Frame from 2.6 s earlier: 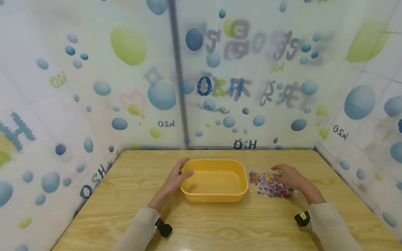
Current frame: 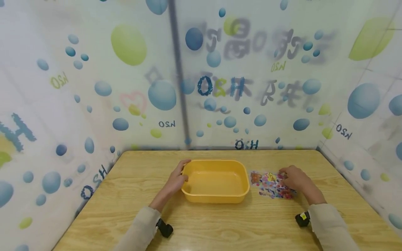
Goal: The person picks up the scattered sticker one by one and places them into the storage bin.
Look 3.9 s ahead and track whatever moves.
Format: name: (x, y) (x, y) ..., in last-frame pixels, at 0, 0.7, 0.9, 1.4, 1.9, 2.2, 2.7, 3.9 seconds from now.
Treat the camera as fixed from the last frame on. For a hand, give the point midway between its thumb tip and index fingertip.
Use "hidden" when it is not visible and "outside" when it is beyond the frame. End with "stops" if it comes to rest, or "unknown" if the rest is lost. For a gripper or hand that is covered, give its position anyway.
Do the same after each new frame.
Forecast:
clear sticker sheet with yellow and pink cartoon stickers: (278, 183) (278, 183) (277, 183) (277, 182) (278, 182) (278, 180) (276, 176) (266, 169)
right hand: (278, 178) (278, 178) (279, 177) (280, 177) (280, 180) (283, 175) (282, 172) (272, 165)

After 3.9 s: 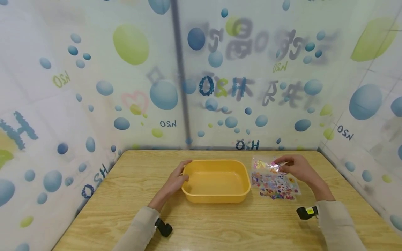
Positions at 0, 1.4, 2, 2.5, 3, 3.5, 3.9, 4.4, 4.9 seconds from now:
clear sticker sheet with yellow and pink cartoon stickers: (267, 169) (257, 160) (242, 162) (235, 164) (230, 167) (225, 169) (221, 173) (217, 177) (216, 179)
right hand: (274, 165) (262, 152) (247, 153) (239, 155) (232, 156) (226, 157) (220, 160) (216, 164) (214, 166)

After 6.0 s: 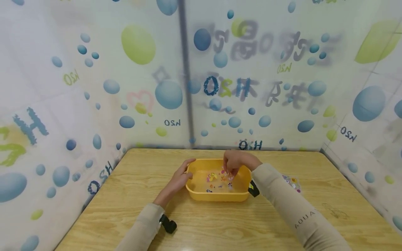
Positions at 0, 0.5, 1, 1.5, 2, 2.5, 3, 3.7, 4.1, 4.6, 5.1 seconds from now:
right hand: (223, 172) (223, 174) (224, 177) (227, 177) (240, 165) (259, 168) (272, 172) (284, 178) (283, 181) (283, 182) (284, 184)

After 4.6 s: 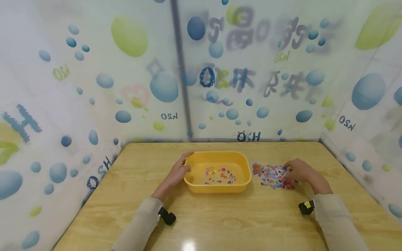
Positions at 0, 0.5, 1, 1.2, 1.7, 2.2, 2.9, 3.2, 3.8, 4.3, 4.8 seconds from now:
clear sticker sheet with small multicolored stickers: (274, 174) (274, 173) (273, 172) (273, 171) (274, 171) (273, 168) (273, 164) (273, 161) (273, 156) (269, 154) (260, 152)
right hand: (281, 174) (282, 175) (282, 174) (282, 174) (281, 170) (278, 165) (280, 160) (280, 157) (280, 154) (275, 152) (266, 149)

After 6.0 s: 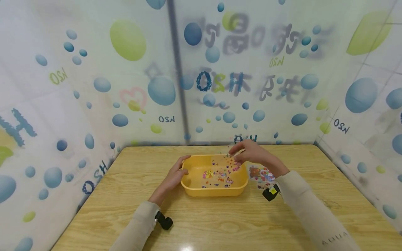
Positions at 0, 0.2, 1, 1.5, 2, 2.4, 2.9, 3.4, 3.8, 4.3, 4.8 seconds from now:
clear sticker sheet with small multicolored stickers: (224, 167) (220, 169) (214, 176) (215, 178) stops
right hand: (229, 156) (223, 158) (216, 167) (219, 172) (220, 175) (220, 177) (218, 173) (228, 160) (242, 159) (256, 160) (266, 165)

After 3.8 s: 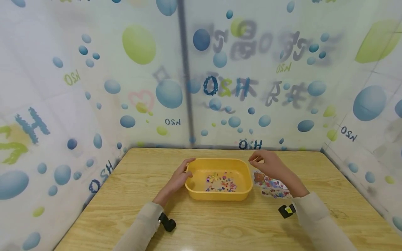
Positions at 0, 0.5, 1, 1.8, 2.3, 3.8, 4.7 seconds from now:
right hand: (247, 163) (261, 165) (271, 170) (280, 177) (284, 180) (288, 186) (287, 183)

